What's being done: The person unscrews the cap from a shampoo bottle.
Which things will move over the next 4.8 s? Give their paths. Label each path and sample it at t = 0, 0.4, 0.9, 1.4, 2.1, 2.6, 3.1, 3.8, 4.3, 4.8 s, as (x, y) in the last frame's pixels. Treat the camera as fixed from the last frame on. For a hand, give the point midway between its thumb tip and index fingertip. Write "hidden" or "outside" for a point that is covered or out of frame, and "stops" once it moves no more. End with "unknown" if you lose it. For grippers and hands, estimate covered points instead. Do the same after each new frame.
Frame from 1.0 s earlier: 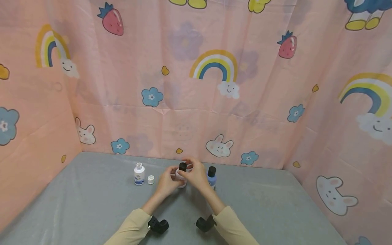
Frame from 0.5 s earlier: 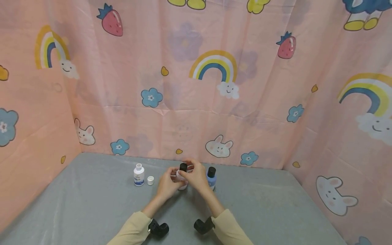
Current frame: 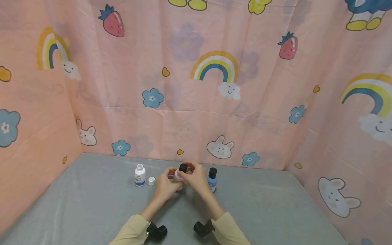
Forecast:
pale pink shampoo bottle: (179, 178) (176, 177) (173, 177) (171, 178) (175, 179) (176, 182) (176, 184) (175, 182) stops

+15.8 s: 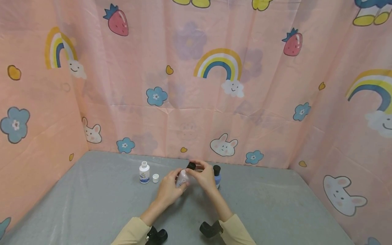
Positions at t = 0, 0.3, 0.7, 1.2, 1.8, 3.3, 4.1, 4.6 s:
left hand: (192, 175) (191, 175) (191, 173) (190, 174) (187, 173) (184, 172) (181, 172) (179, 172)
right hand: (194, 164) (195, 163) (194, 162) (194, 163) (195, 162) (196, 165) (194, 169) (193, 173)

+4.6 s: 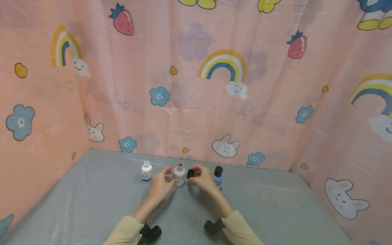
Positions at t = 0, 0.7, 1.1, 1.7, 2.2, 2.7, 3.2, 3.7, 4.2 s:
left hand: (181, 172) (180, 174) (181, 175) (182, 176) (182, 177) (188, 184) (198, 183) (209, 182) (213, 177)
right hand: (195, 174) (194, 177) (194, 179) (195, 180) (196, 179) (199, 180) (207, 180) (215, 178) (223, 173)

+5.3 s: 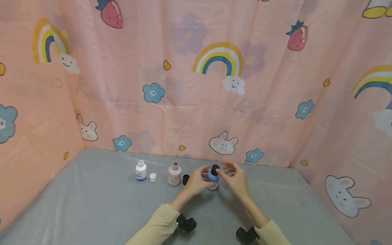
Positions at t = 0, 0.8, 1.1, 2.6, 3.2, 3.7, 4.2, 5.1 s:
left hand: (218, 174) (219, 176) (218, 177) (221, 178) (221, 177) (222, 177) (222, 180) (222, 183)

